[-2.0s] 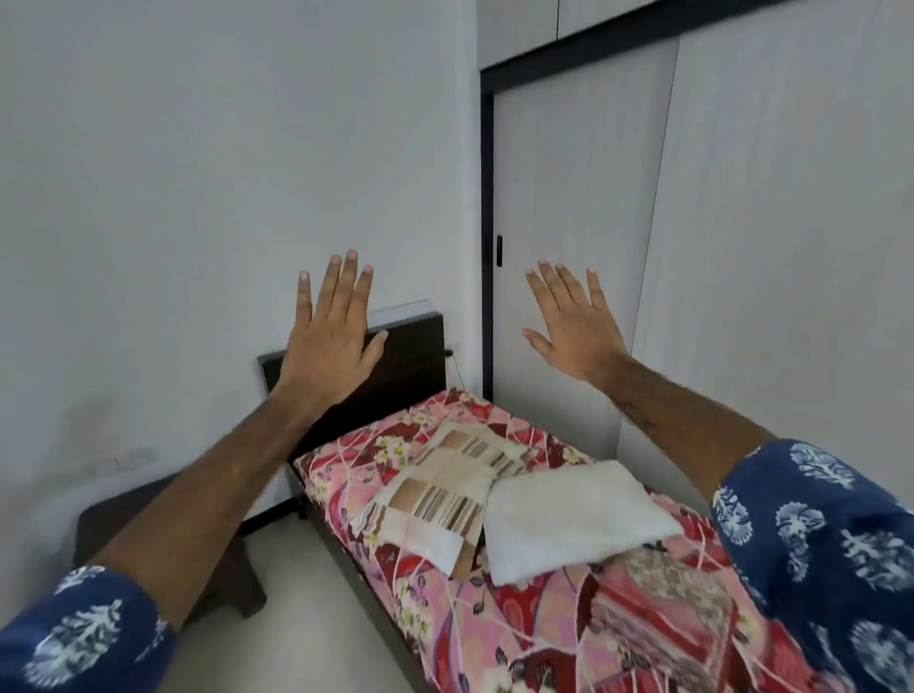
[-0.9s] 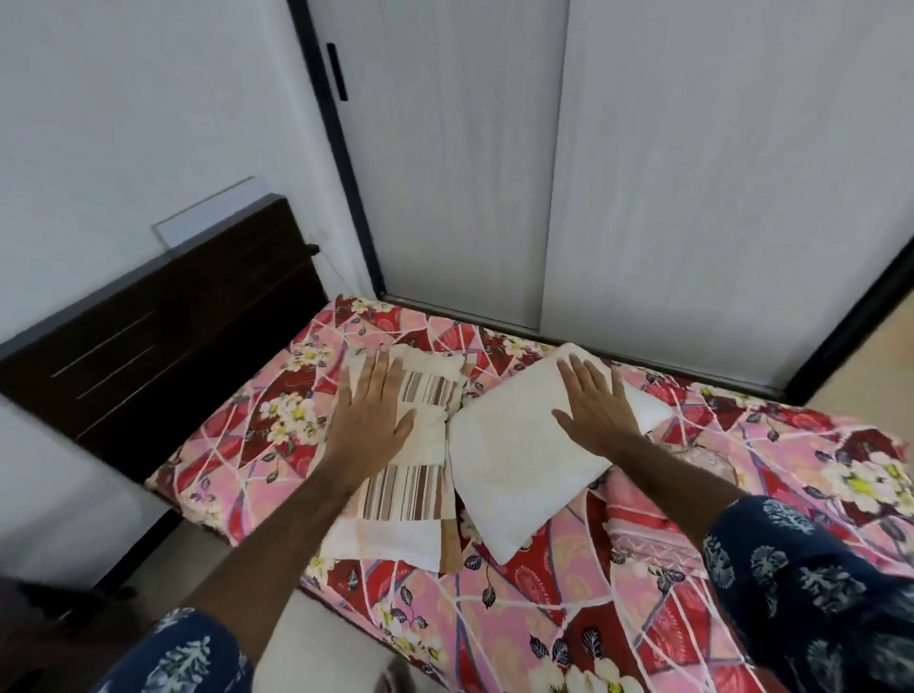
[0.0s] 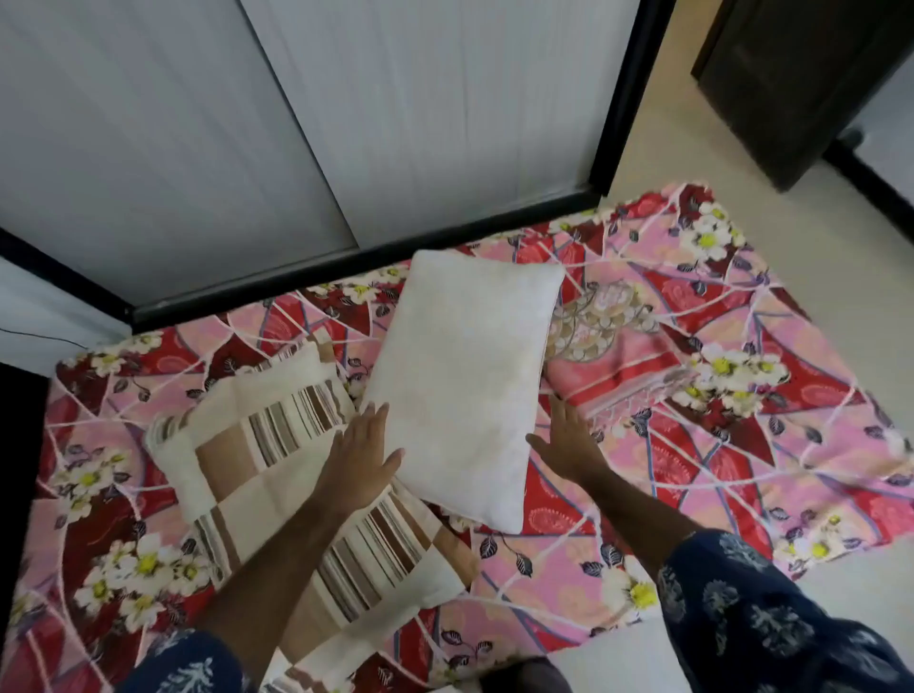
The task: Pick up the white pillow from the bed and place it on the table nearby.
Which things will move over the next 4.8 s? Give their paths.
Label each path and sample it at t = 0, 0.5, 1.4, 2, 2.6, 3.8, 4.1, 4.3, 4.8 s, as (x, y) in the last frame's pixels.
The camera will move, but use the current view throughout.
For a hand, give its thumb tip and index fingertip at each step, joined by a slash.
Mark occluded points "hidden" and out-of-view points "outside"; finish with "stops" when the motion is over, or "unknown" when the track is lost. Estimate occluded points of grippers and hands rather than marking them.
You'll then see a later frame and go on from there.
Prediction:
white pillow: (460, 379) (461, 366) (539, 458) outside hidden hidden hidden hidden hidden
left hand: (400, 447)/(381, 404) (422, 454)/(410, 420) (423, 406)/(464, 435) outside unknown
right hand: (529, 437)/(552, 397) (494, 402)/(506, 399) (617, 465)/(609, 450) outside unknown

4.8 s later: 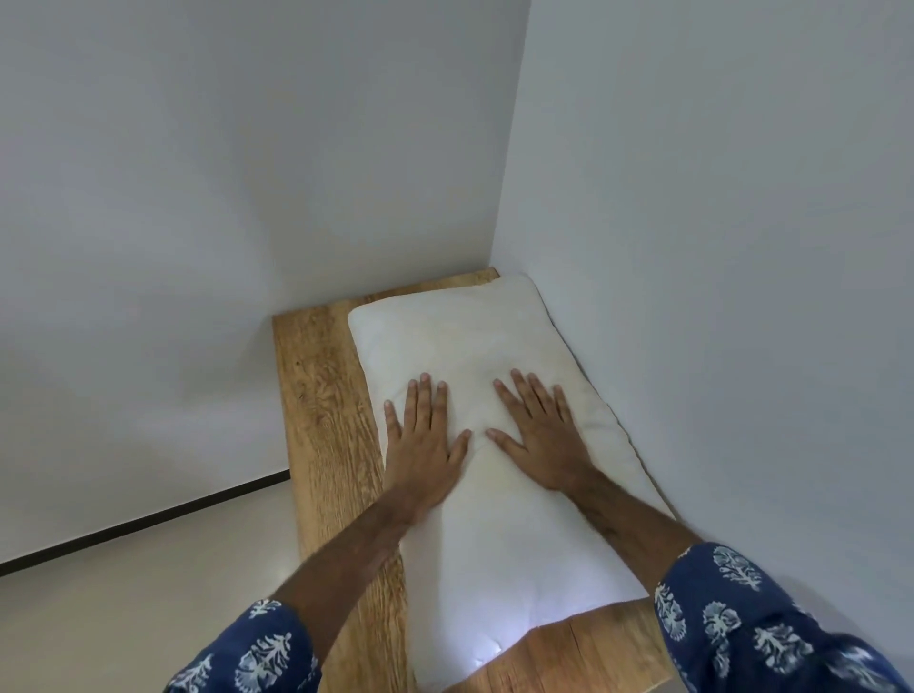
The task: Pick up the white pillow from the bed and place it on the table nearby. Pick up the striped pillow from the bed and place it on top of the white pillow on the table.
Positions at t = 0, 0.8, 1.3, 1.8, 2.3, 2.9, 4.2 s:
white pillow: (486, 450) (504, 397) stops
left hand: (463, 431)/(437, 386) outside unknown
right hand: (493, 427)/(501, 383) (257, 686)/(230, 598) unknown

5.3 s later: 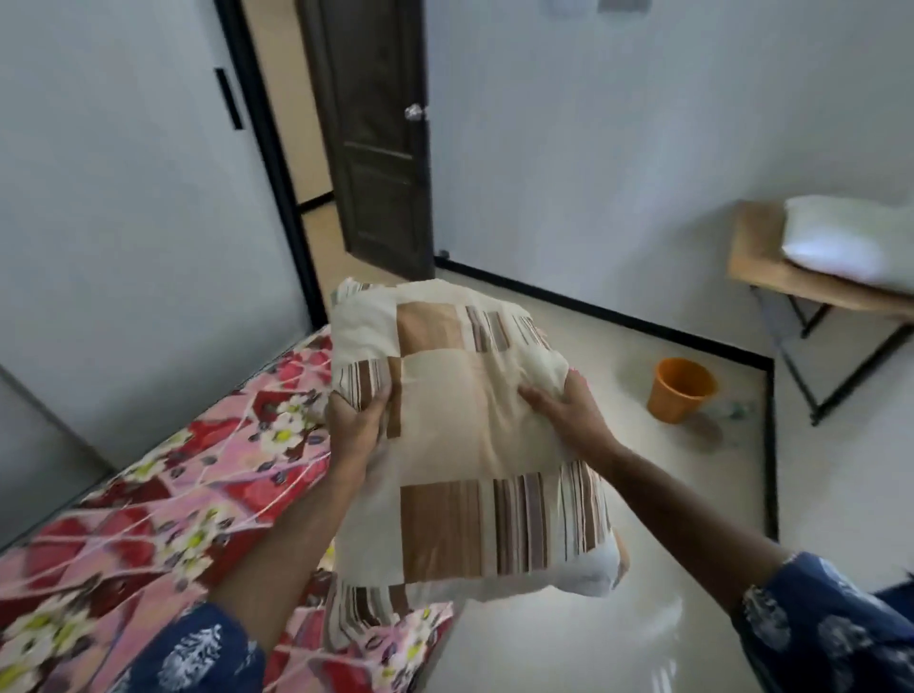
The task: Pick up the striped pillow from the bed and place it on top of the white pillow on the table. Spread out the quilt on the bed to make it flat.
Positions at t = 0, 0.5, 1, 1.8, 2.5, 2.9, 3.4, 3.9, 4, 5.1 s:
brown and cream striped pillow: (454, 436) (660, 352) (747, 267) (853, 202) (861, 228) (857, 223) (836, 235) (836, 235) (836, 235) hidden
left hand: (397, 378)/(370, 384) (628, 277)/(586, 279) (727, 196)/(694, 208) (830, 151)/(821, 151) (857, 190)/(823, 186) (871, 170)/(860, 150) (866, 194)/(856, 184) (739, 203)/(717, 194) (702, 217)/(677, 211) (503, 326)/(472, 337)
right hand: (524, 386)/(545, 374) (767, 298)/(776, 302) (843, 208)/(848, 216) outside (899, 184)/outside (886, 194)/(902, 190) (878, 194)/(896, 189) (752, 189)/(737, 185) (715, 202)/(699, 193) (506, 320)/(477, 310)

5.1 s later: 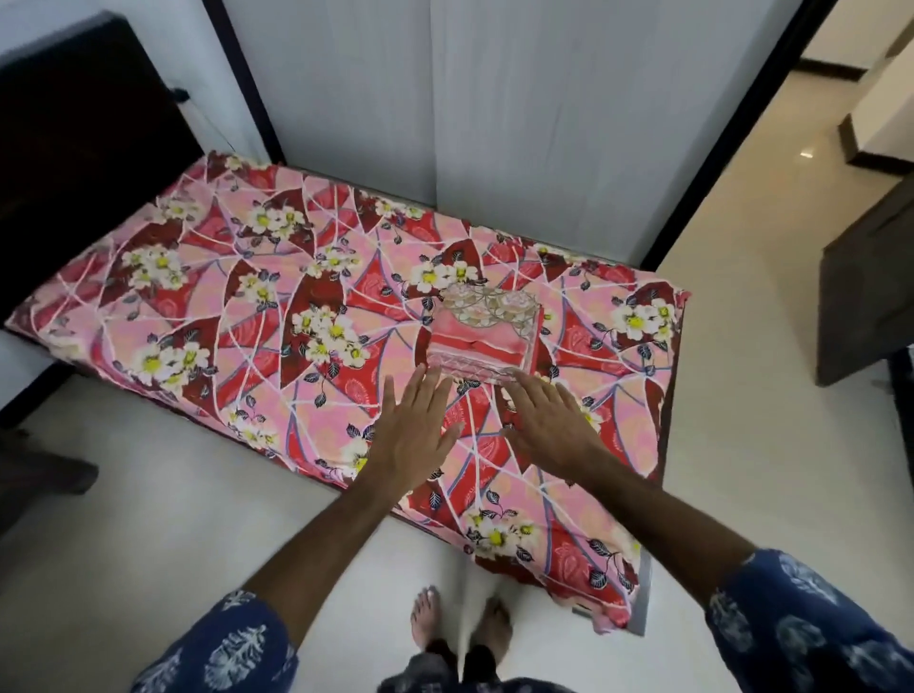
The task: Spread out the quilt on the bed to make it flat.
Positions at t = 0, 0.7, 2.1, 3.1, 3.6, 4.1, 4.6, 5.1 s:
pink patterned quilt: (486, 332) (486, 332) (486, 332) (485, 331) (525, 326) (586, 392) (589, 392) (596, 382)
left hand: (461, 418)/(444, 379) (536, 393)/(509, 366) (617, 365)/(578, 360) (563, 394)/(537, 394) (550, 366)/(532, 377) (592, 446)/(567, 450) (611, 413)/(619, 435) (601, 366)/(593, 365)
right hand: (502, 429)/(508, 376) (565, 392)/(558, 346) (622, 329)/(593, 315) (536, 351)/(508, 338) (546, 310)/(532, 311) (643, 412)/(614, 408) (608, 405)/(572, 387) (626, 369)/(599, 355)

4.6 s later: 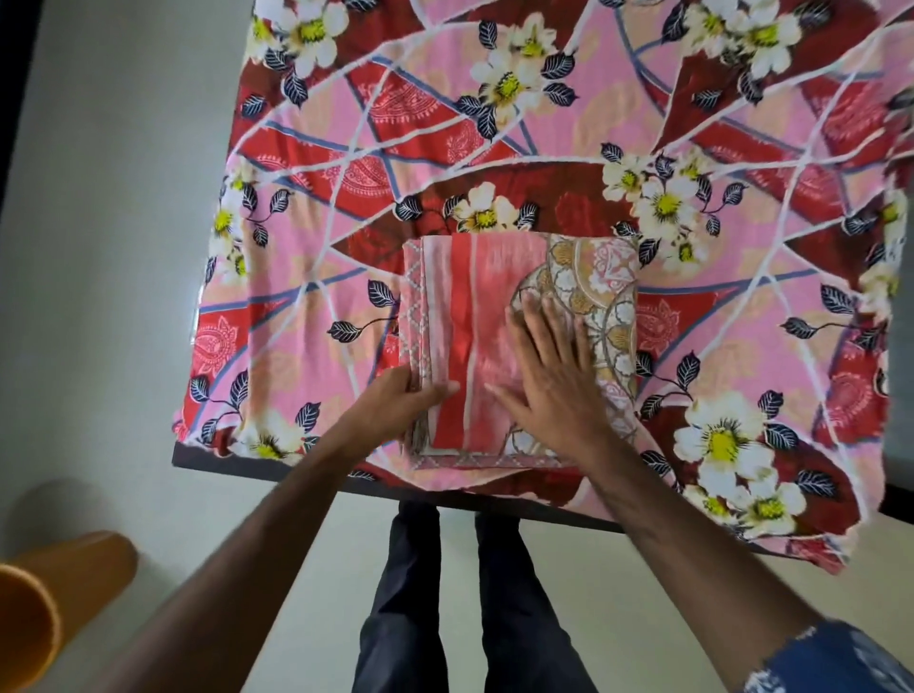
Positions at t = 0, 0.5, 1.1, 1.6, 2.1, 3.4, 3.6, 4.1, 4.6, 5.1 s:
pink patterned quilt: (517, 350) (521, 344) (580, 343) (598, 256) (514, 328) (512, 344) (506, 390) (508, 397) (508, 397) (509, 379)
left hand: (462, 385)/(424, 406) (535, 324)/(542, 309) (458, 347)/(445, 327) (470, 80)/(392, 87) (412, 336)/(414, 259) (369, 413)/(373, 379) (353, 577)/(394, 513) (342, 591)/(366, 544) (352, 364)/(349, 309) (309, 298)/(290, 275)
right hand: (486, 382)/(517, 311) (555, 399)/(581, 331) (802, 333)/(808, 315) outside (672, 367)/(678, 315) (725, 456)/(694, 425) (720, 581)/(664, 498) (654, 641)/(624, 600) (575, 407)/(567, 353) (512, 388)/(522, 321)

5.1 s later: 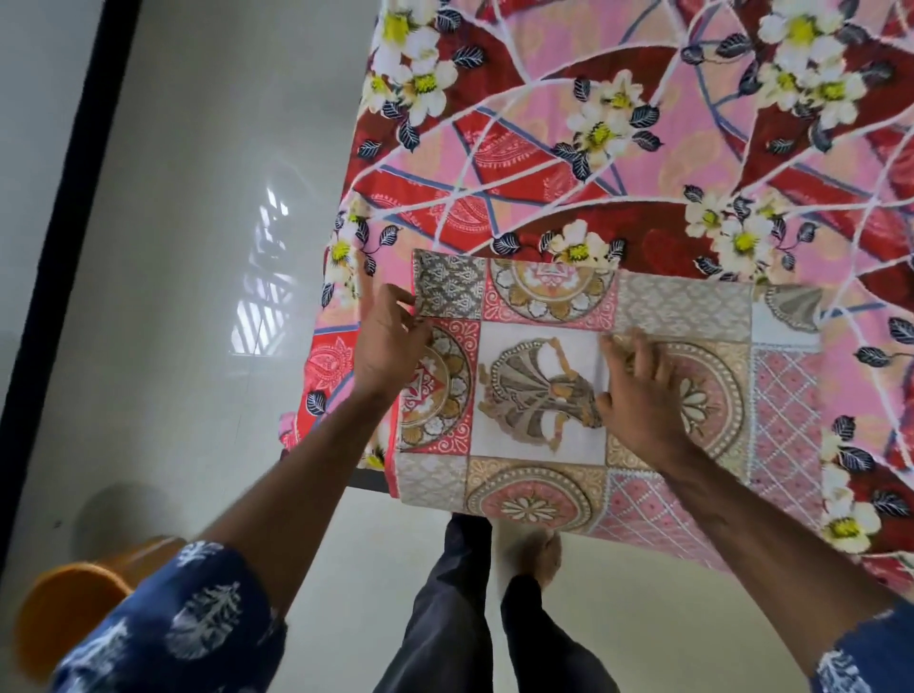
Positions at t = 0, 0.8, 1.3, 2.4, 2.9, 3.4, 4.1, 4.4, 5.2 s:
pink patterned quilt: (600, 400) (602, 398) (587, 397) (587, 411) (591, 402) (637, 420) (664, 527) (698, 610) outside
left hand: (427, 324)/(411, 303) (561, 421)/(549, 420) (705, 504)/(690, 409) (708, 363)/(747, 311) (740, 376)/(739, 367) (863, 622)/(795, 594) (795, 492)/(807, 483) (841, 552)/(847, 508) unknown
right hand: (602, 408)/(612, 346) (600, 392)/(596, 370) (623, 580)/(639, 537) (811, 384)/(870, 373) (866, 488)/(848, 471) (903, 607)/(876, 575) outside outside unknown

